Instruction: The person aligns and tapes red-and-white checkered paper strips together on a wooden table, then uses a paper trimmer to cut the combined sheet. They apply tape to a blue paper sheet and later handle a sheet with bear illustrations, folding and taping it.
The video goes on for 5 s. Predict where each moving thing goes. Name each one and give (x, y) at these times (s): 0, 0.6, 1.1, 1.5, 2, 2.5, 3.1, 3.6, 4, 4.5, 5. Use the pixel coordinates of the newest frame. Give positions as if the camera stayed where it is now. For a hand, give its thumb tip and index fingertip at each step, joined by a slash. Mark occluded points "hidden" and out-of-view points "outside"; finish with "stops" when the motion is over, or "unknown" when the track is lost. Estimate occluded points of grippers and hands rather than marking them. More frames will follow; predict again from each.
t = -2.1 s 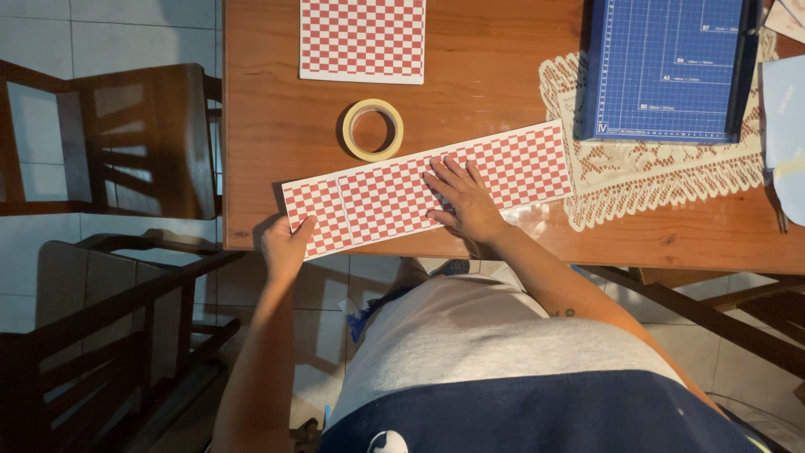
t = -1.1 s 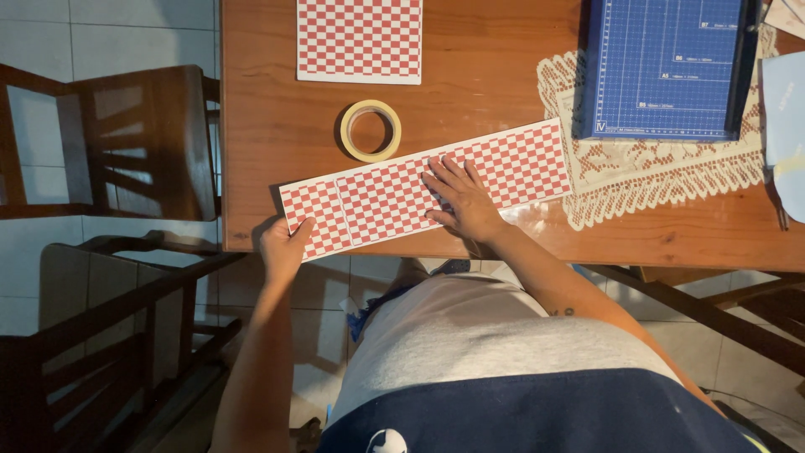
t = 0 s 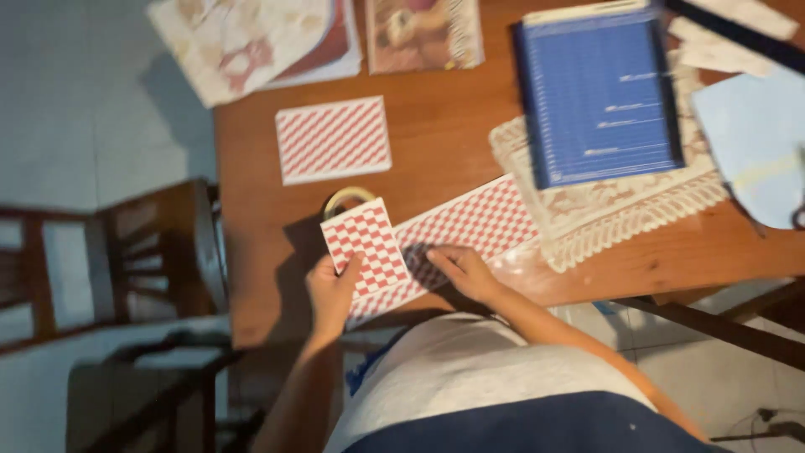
small red-and-white checkered paper piece: (365, 248) (612, 157) (632, 137) (642, 127) (646, 119) (648, 115) (650, 113) (649, 115) (647, 116) (656, 111) (658, 116)
paper trimmer blade arm with black handle: (736, 33) (736, 33) (736, 33) (736, 33) (736, 33) (736, 33) (736, 33) (736, 33) (736, 33) (736, 33) (748, 107)
left hand: (360, 254)/(354, 269) (610, 161)/(601, 175) (638, 133)/(618, 157) (676, 112)/(660, 98) (656, 145)/(665, 97) (659, 138)/(667, 91) (661, 137)/(668, 91) (658, 139)/(664, 94) (657, 138)/(664, 93) (657, 138)/(666, 91) (664, 134)/(664, 95)
right hand: (430, 255)/(425, 266) (636, 183)/(632, 194) (658, 161)/(657, 172) (664, 132)/(654, 147) (668, 86)/(668, 96) (668, 81)/(669, 90) (672, 77)/(676, 87) (670, 80)/(672, 89) (672, 82)/(673, 89) (743, 51)/(730, 59) (772, 200)/(783, 138)

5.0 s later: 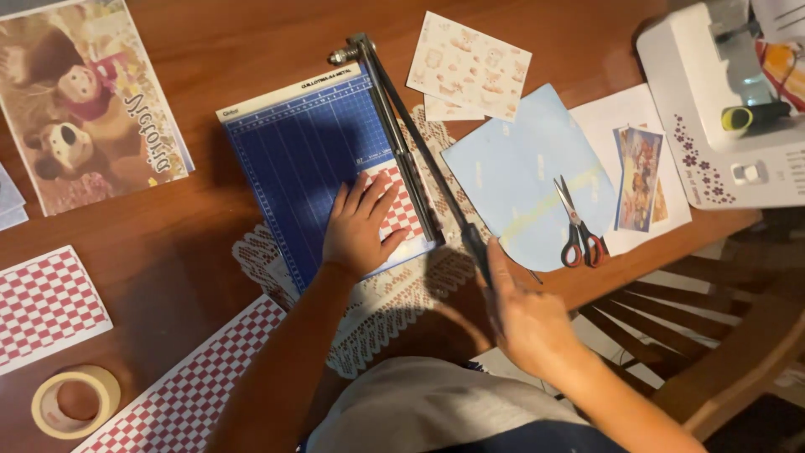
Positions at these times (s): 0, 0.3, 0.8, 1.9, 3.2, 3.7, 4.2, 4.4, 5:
small red-and-white checkered paper piece: (396, 211) (395, 212) (396, 217) (356, 266) outside outside outside outside outside
paper trimmer blade arm with black handle: (458, 214) (424, 191) (463, 204) (462, 188) stops
left hand: (407, 230)/(396, 188) (409, 232)/(397, 189) (409, 231)/(398, 189) (373, 276)/(357, 244) outside outside outside outside outside
right hand: (499, 310)/(497, 242) (459, 298)/(469, 255) (507, 274)/(498, 259) (441, 260)/(447, 253) outside outside outside outside outside

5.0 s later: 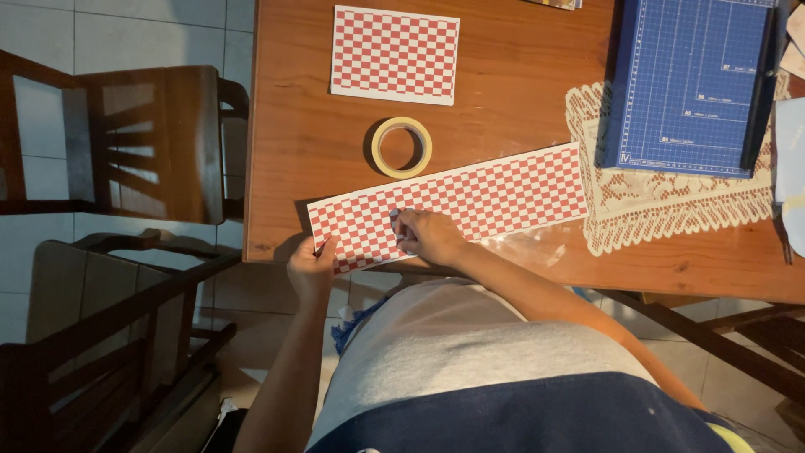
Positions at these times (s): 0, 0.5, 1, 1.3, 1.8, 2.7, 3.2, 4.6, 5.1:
small red-and-white checkered paper piece: (350, 233) (319, 220) (318, 202) (321, 202) (316, 193) stops
long checkered paper strip with blue back: (470, 203) (471, 205) (486, 213) (493, 209) (549, 164) (450, 187) stops
roll of masking tape: (401, 147) (401, 147) (401, 147) (401, 147) (388, 129) (498, 190) (587, 192) (597, 193) (585, 220)
left hand: (338, 238)/(332, 249) (322, 228)/(315, 232) (317, 209)/(285, 204) (341, 200)/(342, 182) (402, 158)/(397, 148) (516, 235)/(502, 229) (610, 240)/(604, 245) (611, 246)/(609, 234) (617, 264)/(605, 243)
right hand: (401, 249)/(404, 234) (411, 257)/(407, 234) (426, 275)/(421, 236) (441, 256)/(433, 247) (662, 122)/(653, 134) (542, 203)/(547, 229) (664, 245)/(696, 227) (685, 264)/(686, 254) (665, 233)/(680, 206)

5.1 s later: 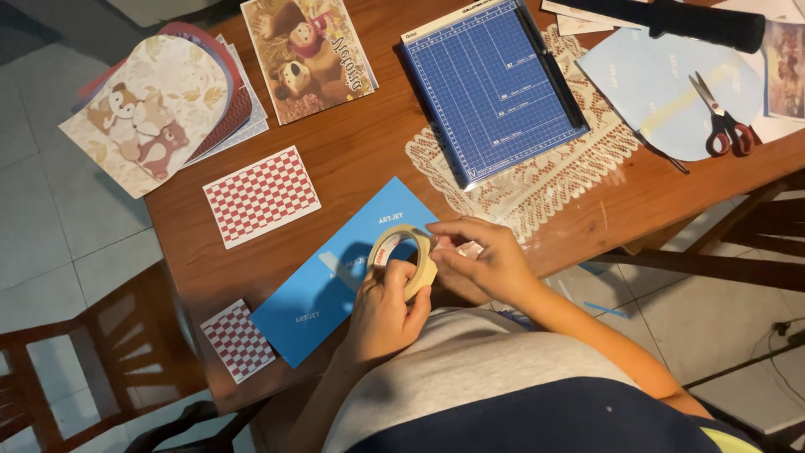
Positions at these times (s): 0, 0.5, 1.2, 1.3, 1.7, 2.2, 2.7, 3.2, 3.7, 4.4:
roll of masking tape: (402, 262) (444, 244) (395, 235) (391, 234) (335, 150) (340, 144) stops
short strip of masking tape: hidden (469, 242) (423, 235) (415, 236) (455, 230) (443, 199) (419, 192) stops
left hand: (431, 289)/(415, 277) (451, 261)/(450, 261) (394, 236)/(390, 243) (387, 232)/(382, 245) (358, 156)/(347, 156) (413, 195)/(416, 190) (402, 179)/(396, 181) (403, 184)/(393, 188) stops
right hand: (432, 254)/(429, 230) (478, 230)/(485, 229) (437, 234)/(439, 235) (427, 239)/(427, 239) (480, 209)/(488, 211) (471, 204)/(479, 206) (434, 202)/(436, 205) (429, 210)/(433, 209) stops

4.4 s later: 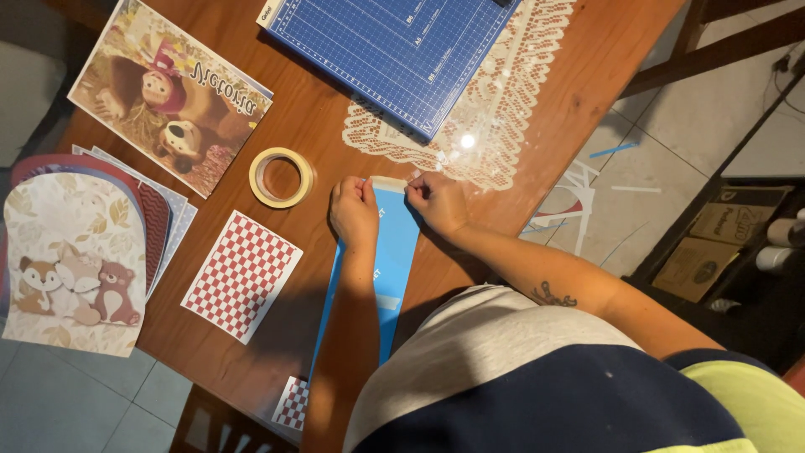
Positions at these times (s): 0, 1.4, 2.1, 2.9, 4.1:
long checkered paper strip with blue back: (369, 298) (369, 298) (369, 298) (354, 307) (359, 315)
short strip of masking tape: (389, 184) (391, 186) (376, 209) stops
left hand: (368, 181)/(362, 190) (382, 199)/(366, 178) (364, 210)/(339, 188) (337, 322)/(315, 310) (330, 328)/(319, 323)
right hand: (408, 189)/(413, 187) (419, 215)/(398, 184) (424, 222)/(416, 201) (383, 205)/(344, 193) (377, 196)/(383, 197)

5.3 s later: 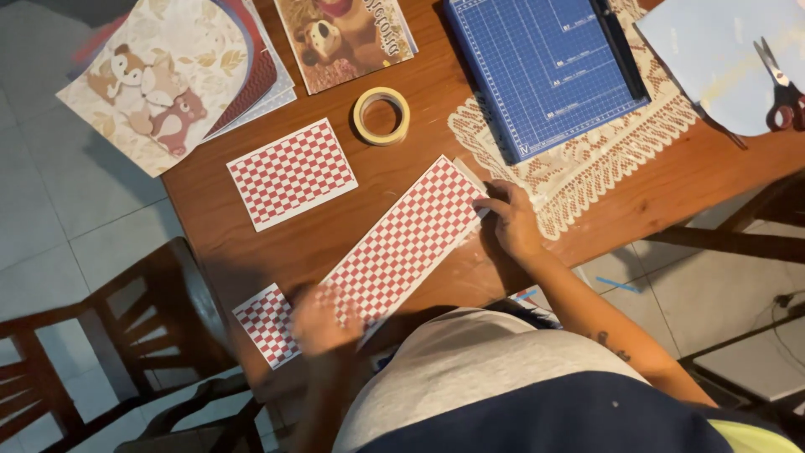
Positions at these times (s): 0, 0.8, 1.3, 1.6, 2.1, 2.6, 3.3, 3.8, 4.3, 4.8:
small red-and-white checkered paper piece: (270, 326) (254, 332) (428, 283) (475, 186) (466, 194) (456, 196) (449, 200) stops
long checkered paper strip with blue back: (398, 249) (380, 277) (383, 285) (377, 280) (370, 293) stops
left hand: (356, 300)/(342, 289) (231, 329)/(224, 333) (425, 276)/(408, 251) (429, 282)/(416, 251) (426, 281)/(416, 251) (432, 237)/(432, 220) (428, 236)/(430, 222) (430, 237)/(428, 211) stops
right hand: (497, 205)/(474, 203) (415, 267)/(402, 235) (443, 278)/(444, 274) (487, 213)/(493, 211) (476, 218)/(481, 217) (467, 219)/(470, 215) (463, 223)/(467, 219) stops

